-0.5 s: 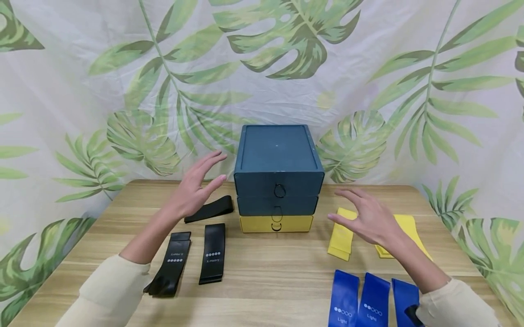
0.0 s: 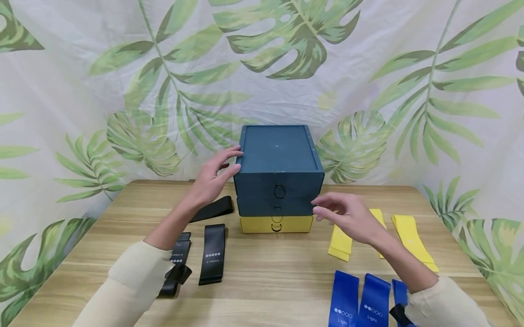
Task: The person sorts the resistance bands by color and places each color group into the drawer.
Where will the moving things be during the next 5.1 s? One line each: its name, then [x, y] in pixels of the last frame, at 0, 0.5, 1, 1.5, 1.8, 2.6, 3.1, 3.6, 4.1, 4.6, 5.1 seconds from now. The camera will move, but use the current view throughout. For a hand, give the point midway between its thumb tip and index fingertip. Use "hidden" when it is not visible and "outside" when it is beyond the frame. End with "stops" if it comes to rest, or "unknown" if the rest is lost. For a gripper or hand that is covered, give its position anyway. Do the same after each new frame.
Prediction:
teal drawer with ring pull: [279, 185] [279, 185] [279, 185] [277, 185] [278, 184] [277, 187] [278, 192] [279, 194] stops
right hand: [304, 208] [285, 202] [271, 196] [270, 198] [270, 198] [270, 203] [271, 211] [271, 221] [271, 227] stops

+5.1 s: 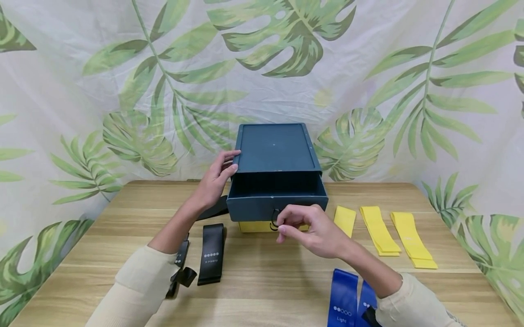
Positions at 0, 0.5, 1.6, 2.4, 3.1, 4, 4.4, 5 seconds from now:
right hand: [269, 228] [268, 229] [277, 235] [290, 232] [337, 197] [333, 205] stops

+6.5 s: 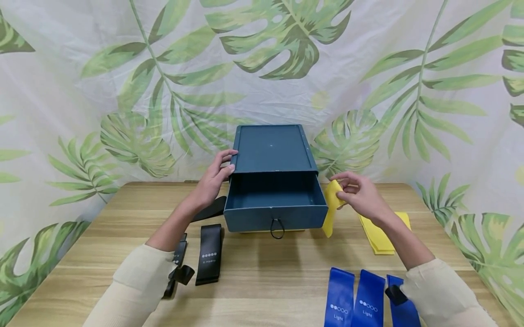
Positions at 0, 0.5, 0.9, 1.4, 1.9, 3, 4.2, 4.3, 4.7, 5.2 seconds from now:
yellow resistance band: [332, 203] [331, 198] [330, 193] [336, 179] [338, 170] [341, 149] [278, 156] [272, 160] [260, 165] [253, 168]
right hand: [323, 187] [319, 187] [320, 182] [331, 164] [336, 152] [339, 124] [270, 130] [265, 132] [253, 139] [242, 142]

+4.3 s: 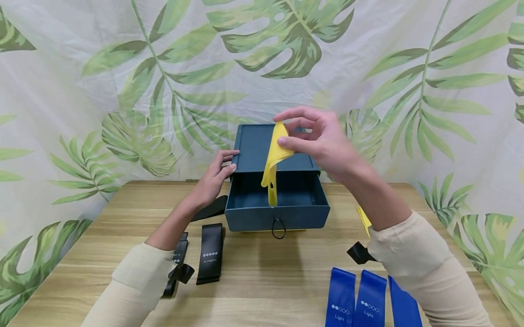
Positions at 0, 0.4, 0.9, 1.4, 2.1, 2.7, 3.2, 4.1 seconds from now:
yellow resistance band: [274, 160] [262, 165] [255, 168] [262, 192] [274, 197] [277, 198] stops
right hand: [267, 132] [255, 139] [244, 142] [261, 176] [282, 187] [284, 189] [301, 176] [346, 190]

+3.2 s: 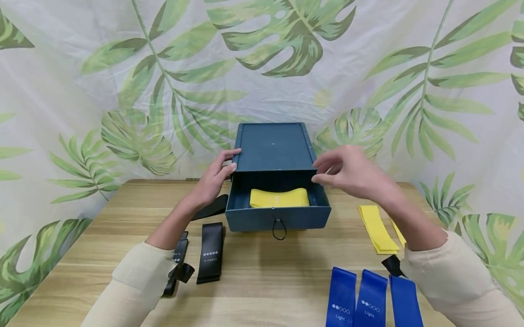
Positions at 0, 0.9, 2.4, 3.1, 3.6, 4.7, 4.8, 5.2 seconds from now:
yellow resistance band: [377, 230] [377, 230] [377, 229] [370, 222] [359, 212] [353, 187] [353, 185] [346, 178]
right hand: [302, 176] [347, 190] [358, 208] [353, 195] [353, 190] [349, 168] [348, 166] [348, 158]

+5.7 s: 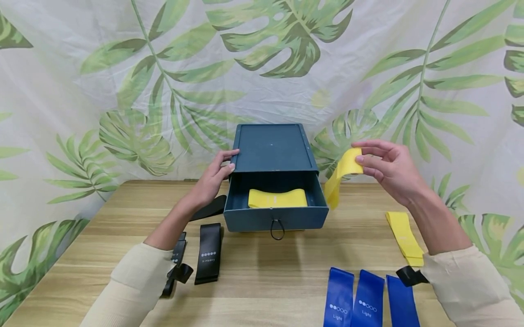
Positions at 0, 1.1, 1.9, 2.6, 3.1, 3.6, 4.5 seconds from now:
yellow resistance band: [341, 172] [319, 154] [263, 172] [259, 185] [248, 172] [259, 184] [276, 191]
right hand: [343, 154] [322, 129] [260, 149] [262, 165] [242, 148] [257, 165] [284, 172]

